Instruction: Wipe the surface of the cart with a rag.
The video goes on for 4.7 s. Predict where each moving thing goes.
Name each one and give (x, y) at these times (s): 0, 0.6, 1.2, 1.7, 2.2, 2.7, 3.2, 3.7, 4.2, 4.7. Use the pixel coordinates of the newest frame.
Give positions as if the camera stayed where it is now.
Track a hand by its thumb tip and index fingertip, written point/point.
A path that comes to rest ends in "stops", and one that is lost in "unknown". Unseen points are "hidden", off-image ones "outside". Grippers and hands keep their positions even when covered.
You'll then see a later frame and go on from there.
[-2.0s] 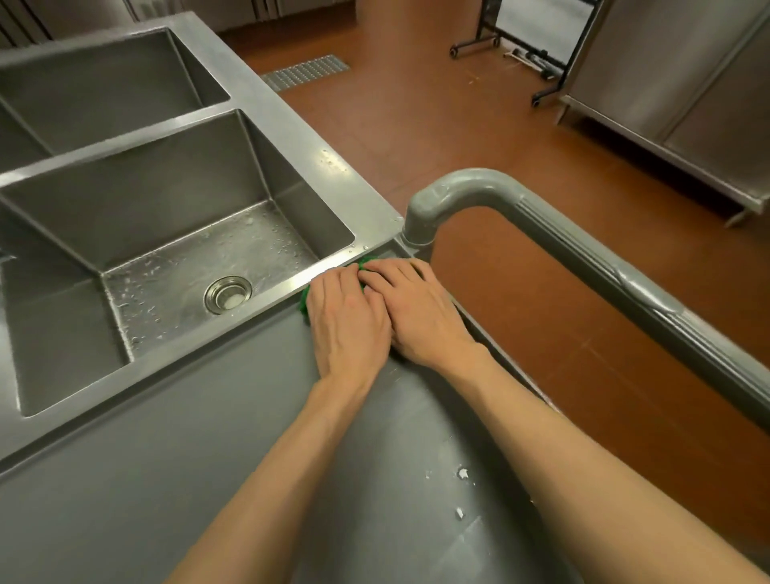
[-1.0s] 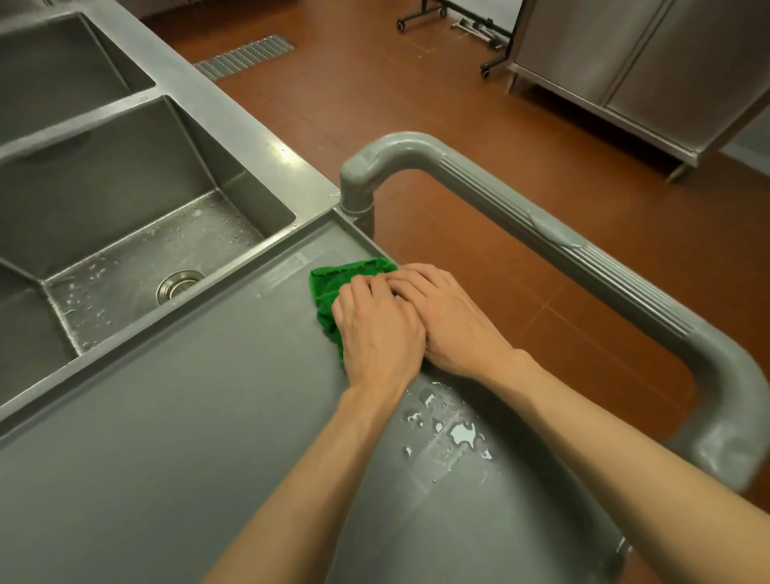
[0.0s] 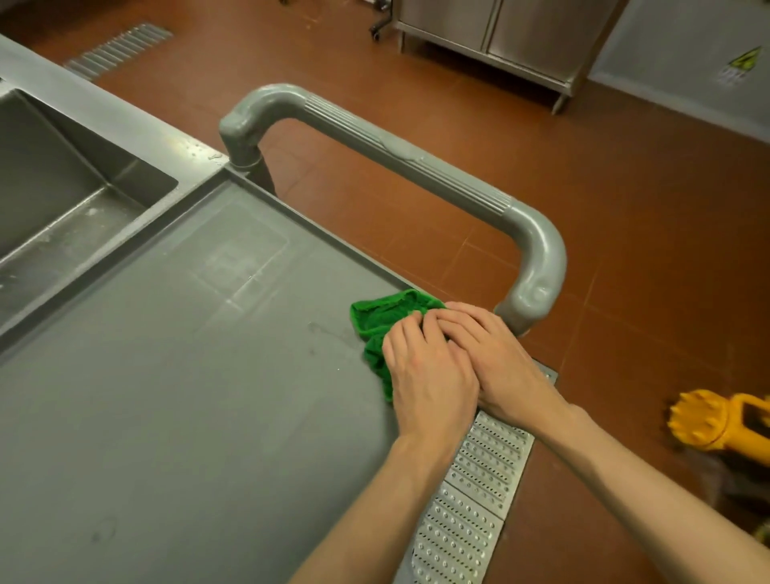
green rag: (397, 335) (452, 375) (414, 331) (360, 313) (267, 277) (136, 362) outside outside outside outside
left hand: (446, 345)/(434, 319) (501, 406)/(491, 366) (420, 346)/(422, 318) (329, 313)/(334, 290) (220, 274)/(229, 256) (82, 390)/(91, 359) outside outside outside outside
right hand: (446, 350)/(431, 323) (486, 411)/(483, 367) (421, 359)/(424, 326) (331, 334)/(342, 299) (234, 291)/(240, 262) (92, 401)/(102, 361) outside outside outside outside

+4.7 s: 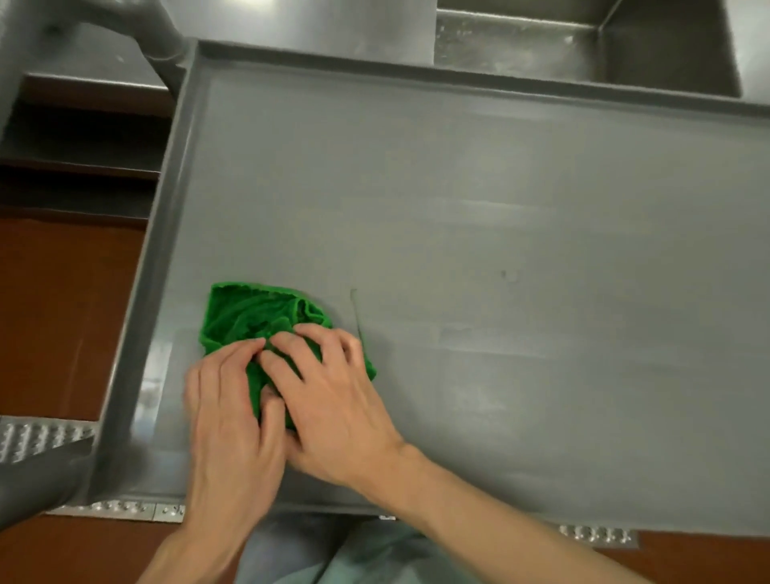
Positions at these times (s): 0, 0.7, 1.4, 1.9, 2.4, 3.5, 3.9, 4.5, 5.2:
green rag: (274, 337) (493, 342) (681, 359) (665, 278) (526, 173) (372, 193) (370, 208) outside hidden
left hand: (264, 389)/(259, 343) (509, 394)/(503, 348) (736, 420)/(729, 386) (708, 297)/(690, 287) (516, 189)/(510, 177) (367, 210)/(362, 187) (363, 211)/(351, 183) outside unknown
right hand: (274, 395)/(270, 350) (503, 400)/(499, 360) (694, 426)/(718, 386) (682, 305)/(691, 282) (513, 200)/(514, 174) (352, 245)/(369, 176) (366, 258)/(371, 204) unknown

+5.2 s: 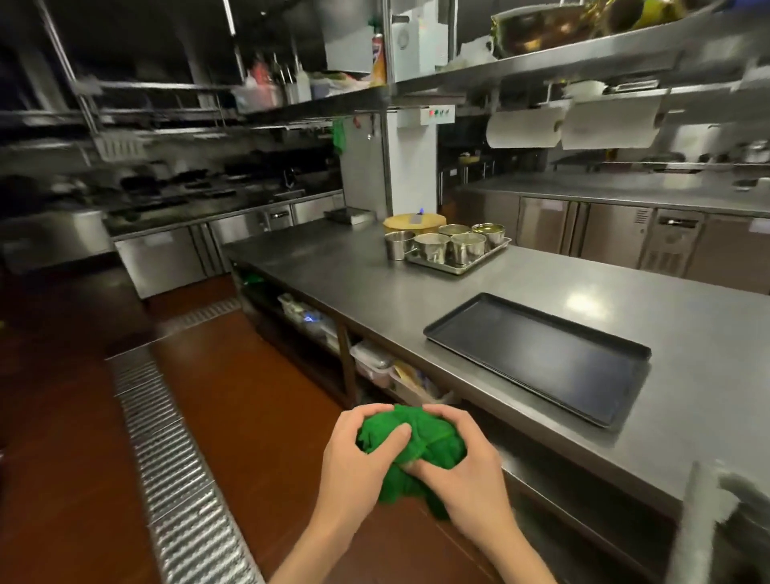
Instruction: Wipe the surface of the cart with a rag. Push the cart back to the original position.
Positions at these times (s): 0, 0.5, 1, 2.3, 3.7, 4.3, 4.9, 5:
green rag: (410, 450) (335, 310) (352, 271) (383, 278) hidden hidden hidden hidden
left hand: (406, 427)/(396, 409) (333, 307)/(330, 291) (346, 274)/(353, 264) (381, 277)/(389, 279) (193, 333)/(188, 344) outside unknown
right hand: (404, 470)/(422, 414) (334, 319)/(338, 297) (349, 275)/(355, 265) (378, 280)/(388, 277) (169, 360)/(185, 360) unknown

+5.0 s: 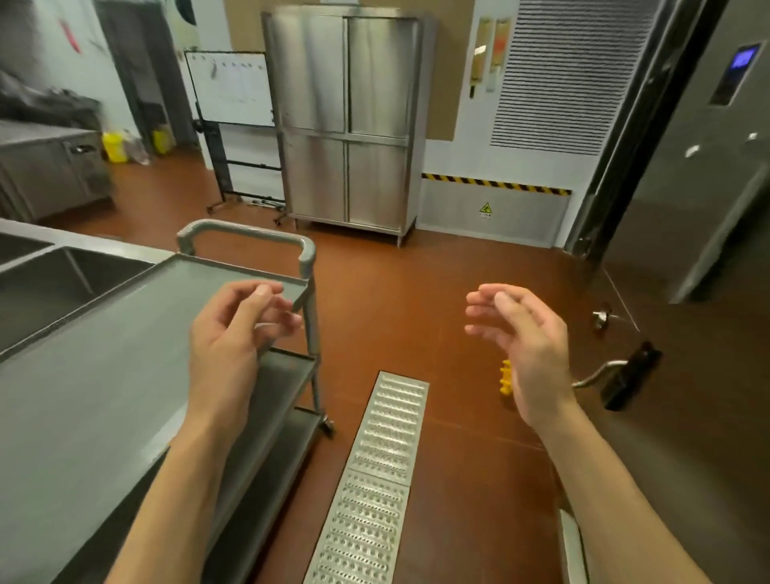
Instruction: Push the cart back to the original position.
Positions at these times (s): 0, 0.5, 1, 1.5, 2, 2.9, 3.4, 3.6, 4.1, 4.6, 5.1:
gray plastic utility cart: (120, 379) (120, 379) (120, 379) (120, 379) (120, 379) (143, 399) (146, 404) (161, 406) (231, 421) (280, 445) (322, 477)
left hand: (266, 289)/(285, 291) (326, 158)/(333, 161) (278, 138)/(284, 139) (233, 150)/(235, 153) (258, 165)/(257, 165) (270, 237)/(273, 242) (279, 243)/(280, 247) (291, 243)/(293, 247) (327, 248)/(331, 251) (365, 259)/(368, 262) (408, 272)/(409, 276)
right hand: (498, 295)/(477, 293) (431, 167)/(421, 166) (331, 137)/(326, 136) (246, 143)/(242, 144) (216, 162)/(215, 164) (243, 235)/(233, 242) (247, 237)/(240, 244) (259, 238)/(252, 244) (295, 242)/(287, 250) (330, 253)/(321, 258) (370, 263)/(361, 267)

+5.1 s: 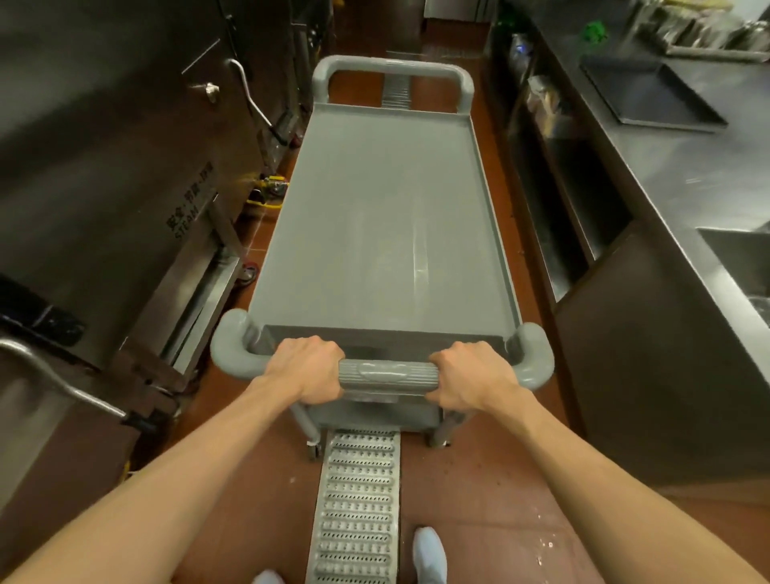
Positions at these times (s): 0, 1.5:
gray plastic utility cart: (387, 211) (288, 199)
left hand: (338, 383)/(334, 375) (132, 367)/(122, 343)
right hand: (427, 390)/(442, 378) (194, 357)/(216, 343)

